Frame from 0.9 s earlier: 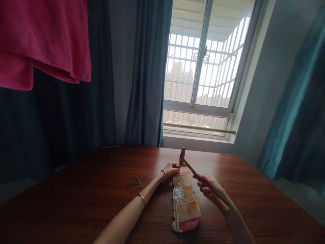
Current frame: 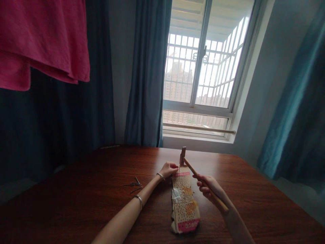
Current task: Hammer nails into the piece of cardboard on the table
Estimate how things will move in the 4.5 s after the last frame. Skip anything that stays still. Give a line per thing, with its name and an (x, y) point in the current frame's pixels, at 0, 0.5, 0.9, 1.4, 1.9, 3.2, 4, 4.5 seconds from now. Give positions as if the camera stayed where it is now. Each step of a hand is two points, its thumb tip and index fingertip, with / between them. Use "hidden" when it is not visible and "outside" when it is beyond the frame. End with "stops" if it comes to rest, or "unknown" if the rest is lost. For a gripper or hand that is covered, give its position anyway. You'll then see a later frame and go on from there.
wooden-handled hammer: (197, 176) (197, 176) (195, 176) (194, 176) (194, 176) (196, 175) (204, 179) (204, 179)
left hand: (179, 170)/(178, 170) (179, 169)/(179, 170) (179, 170)/(178, 172) (179, 170)/(179, 173) (179, 171)/(178, 174) (179, 172)/(179, 174) (171, 166)/(176, 164) (170, 168)/(176, 166)
right hand: (197, 175)/(194, 177) (197, 175)/(193, 177) (196, 175)/(191, 177) (194, 175)/(190, 177) (194, 175)/(190, 178) (196, 175)/(192, 176) (204, 182)/(202, 182) (204, 182)/(202, 184)

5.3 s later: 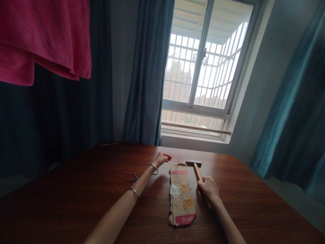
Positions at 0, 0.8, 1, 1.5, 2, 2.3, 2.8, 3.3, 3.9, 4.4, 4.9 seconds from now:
patterned cardboard piece with pink stripes: (181, 194) (181, 194) (181, 194) (181, 194) (181, 194) (181, 194) (181, 194) (179, 195) (177, 207) stops
small metal nail: (136, 186) (136, 186) (136, 186) (139, 184) (158, 182) (170, 181) (175, 182) (185, 179) (185, 183) (180, 167) (175, 173)
left hand: (167, 160)/(172, 159) (136, 176)/(136, 176) (136, 184)/(135, 184) (137, 184)/(137, 185) (148, 181)/(148, 182) (166, 184)/(166, 187) (173, 191)/(175, 193) (166, 179)/(164, 173) (168, 187)/(169, 185) (167, 172)/(170, 167) (170, 176)/(176, 170)
right hand: (201, 181)/(200, 182) (200, 182)/(203, 184) (200, 180)/(204, 180) (201, 178)/(202, 177) (195, 176)/(193, 173) (179, 180)/(177, 184) (177, 183)/(175, 185) (185, 177)/(185, 181) (185, 183)/(186, 187) (181, 165)/(179, 167) (178, 171)/(175, 172)

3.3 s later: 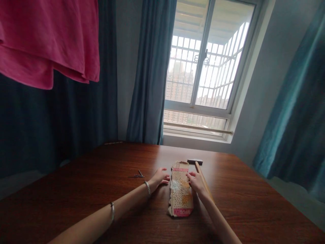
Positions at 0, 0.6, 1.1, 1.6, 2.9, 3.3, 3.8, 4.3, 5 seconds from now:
patterned cardboard piece with pink stripes: (181, 189) (178, 200) stops
small metal nail: (186, 175) (186, 178) (181, 164) (177, 170) stops
left hand: (168, 175)/(167, 169) (171, 182)/(171, 181) (170, 168)/(172, 164) (172, 172)/(177, 167) (175, 171)/(178, 167) (179, 170)/(178, 168) stops
right hand: (186, 173)/(186, 176) (186, 179)/(187, 182) (182, 162)/(181, 164) (179, 168)/(177, 168) (179, 170)/(176, 170) (179, 171)/(177, 171) (180, 171)/(177, 172) (191, 166)/(189, 164) (202, 177)/(203, 180)

